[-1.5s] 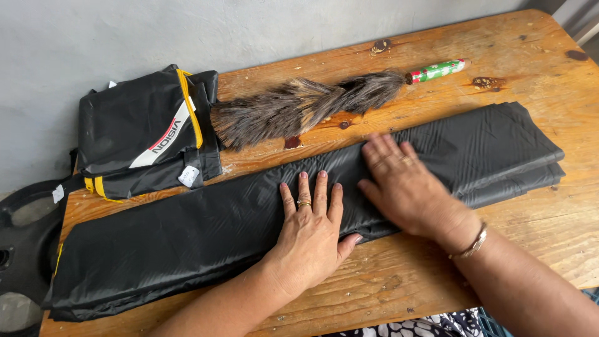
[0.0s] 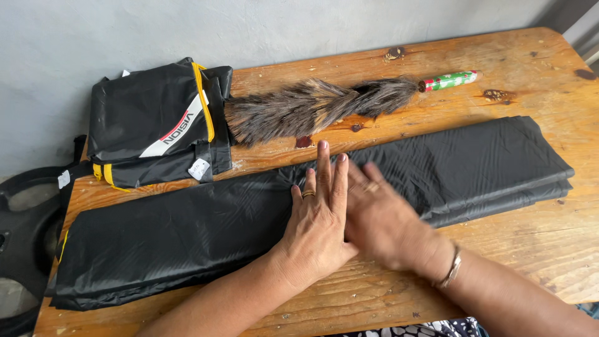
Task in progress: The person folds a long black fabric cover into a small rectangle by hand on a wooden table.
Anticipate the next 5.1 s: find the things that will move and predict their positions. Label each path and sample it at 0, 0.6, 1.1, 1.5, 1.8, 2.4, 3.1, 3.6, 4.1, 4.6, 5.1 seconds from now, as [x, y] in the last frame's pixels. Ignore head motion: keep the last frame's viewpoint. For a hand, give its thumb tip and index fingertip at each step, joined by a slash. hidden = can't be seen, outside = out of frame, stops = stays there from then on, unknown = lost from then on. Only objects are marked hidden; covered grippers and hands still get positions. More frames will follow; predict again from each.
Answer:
black fabric cover: [314, 210] [310, 216] [311, 218] [327, 209] [330, 213] [268, 223] [228, 238] [218, 235] [229, 234] [231, 231] [228, 224]
left hand: [360, 254]/[343, 164] [370, 277]/[322, 150] [314, 188]/[311, 156] [337, 187]/[312, 148] [315, 202]/[308, 164] [344, 200]/[330, 166] [333, 199]/[331, 161] [359, 202]/[350, 160] [382, 245]/[380, 213] [376, 270]/[389, 209] [360, 200]/[362, 157]
right hand: [340, 232]/[314, 184] [329, 247]/[306, 213] [321, 244]/[313, 194] [357, 198]/[373, 150] [356, 220]/[368, 167] [369, 204]/[389, 155] [377, 186]/[396, 139] [394, 169]/[408, 130] [369, 213]/[367, 178] [396, 187]/[399, 151] [398, 235]/[409, 240]

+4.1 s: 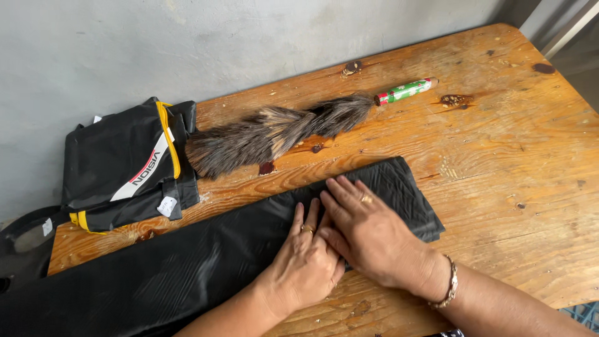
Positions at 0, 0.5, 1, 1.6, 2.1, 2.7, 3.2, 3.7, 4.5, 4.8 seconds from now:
black fabric cover: [187, 271] [187, 269] [181, 264] [196, 265] [218, 250] [252, 240] [232, 252] [229, 251] [225, 258] [236, 260]
left hand: [344, 264]/[341, 232] [341, 290]/[347, 229] [314, 225]/[311, 183] [354, 254]/[349, 199] [353, 243]/[348, 193] [356, 244]/[345, 200] [347, 263]/[332, 255] [338, 248]/[319, 228] [283, 195]/[243, 181] [284, 207]/[278, 188]
right hand: [323, 237]/[321, 201] [347, 209]/[348, 173] [340, 262]/[358, 264] [348, 203]/[338, 194] [352, 198]/[355, 173] [389, 174]/[402, 148] [337, 244]/[342, 166] [381, 215]/[347, 171] [391, 223]/[334, 200] [361, 250]/[344, 178]

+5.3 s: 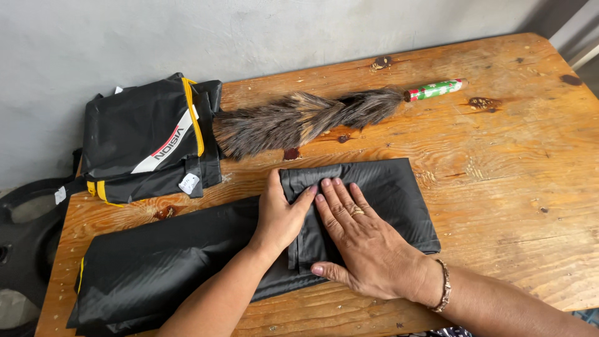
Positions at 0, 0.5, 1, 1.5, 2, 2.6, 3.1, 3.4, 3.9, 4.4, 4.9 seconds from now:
black fabric cover: [262, 239] [257, 241] [256, 241] [262, 238] [262, 236] [260, 238] [264, 239] [266, 241] [275, 247] stops
left hand: [314, 190]/[293, 169] [311, 205]/[318, 181] [310, 201]/[315, 178] [320, 210]/[319, 174] [314, 205]/[315, 175] [315, 209]/[317, 175] [313, 210]/[315, 176] [314, 205]/[315, 174] [332, 188]/[302, 164] [318, 201]/[311, 193] [390, 236]/[371, 178]
right hand: [311, 277]/[315, 203] [309, 272]/[321, 199] [335, 237]/[347, 176] [383, 194]/[404, 149] [400, 217]/[381, 172] [383, 203]/[380, 164] [381, 174]/[371, 157] [366, 172]/[379, 173] [358, 188]/[377, 178] [361, 186]/[380, 176] [363, 185]/[380, 178]

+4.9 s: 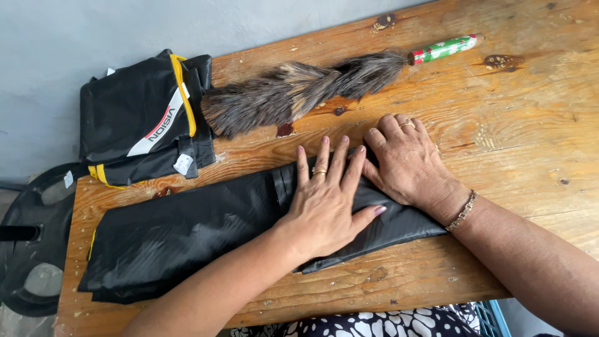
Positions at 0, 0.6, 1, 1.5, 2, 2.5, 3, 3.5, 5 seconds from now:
black fabric cover: [267, 223] [264, 218] [263, 219] [314, 204] [347, 189] [343, 182] [351, 174] [350, 181] [413, 177]
left hand: [383, 214]/[363, 154] [370, 216]/[348, 159] [360, 220]/[340, 157] [340, 200]/[321, 155] [345, 255]/[346, 191] [323, 221]/[323, 208] [368, 246]/[347, 224] [286, 199]/[294, 185] [363, 155]/[364, 149]
right hand: [357, 162]/[376, 153] [345, 201]/[357, 137] [338, 218]/[347, 155] [374, 192]/[380, 135] [359, 203]/[355, 161] [345, 232]/[339, 197] [387, 193]/[374, 164] [370, 226]/[368, 220] [338, 271]/[363, 239]

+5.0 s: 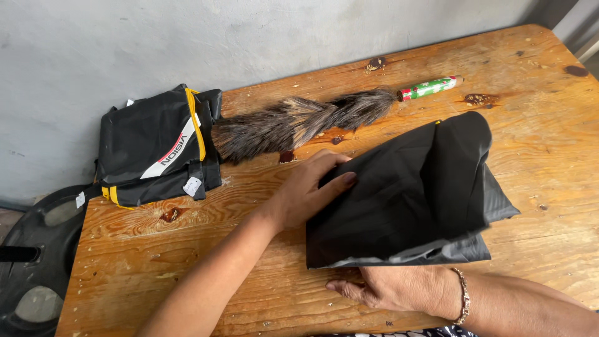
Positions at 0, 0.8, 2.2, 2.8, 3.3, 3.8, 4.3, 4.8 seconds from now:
black fabric cover: [402, 201] [398, 194] [392, 206] [382, 222] [387, 208] [384, 208] [379, 209] [377, 203]
left hand: [354, 180]/[357, 175] [374, 174]/[331, 171] [421, 191]/[361, 160] [374, 193]/[342, 186] [369, 173]/[365, 166] [368, 176]/[350, 190] [369, 144]/[355, 141] [356, 135]/[349, 144]
right hand: [334, 293]/[358, 261] [329, 289]/[335, 255] [457, 191]/[496, 167] [456, 180]/[455, 139] [436, 235]/[424, 190] [427, 189]/[416, 185] [411, 171]/[398, 167] [412, 143]/[437, 90]

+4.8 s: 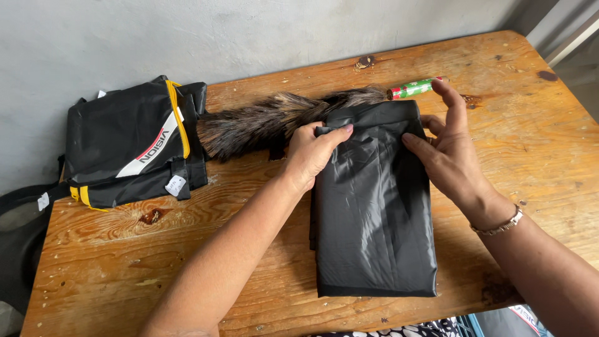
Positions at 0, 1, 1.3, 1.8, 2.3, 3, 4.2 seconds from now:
black fabric cover: [373, 201] [373, 211] [372, 212] [370, 212] [378, 207] [379, 221] [366, 228]
left hand: [353, 134]/[345, 142] [364, 143]/[330, 110] [350, 147]/[345, 144] [347, 146]/[334, 146] [346, 136]/[330, 140] [348, 144]/[338, 146] [330, 139]/[327, 139]
right hand: [407, 142]/[434, 90] [384, 157]/[377, 160] [373, 142]/[380, 159] [375, 159]/[386, 153] [375, 145]/[382, 144] [373, 160]/[378, 150] [374, 154]/[383, 160]

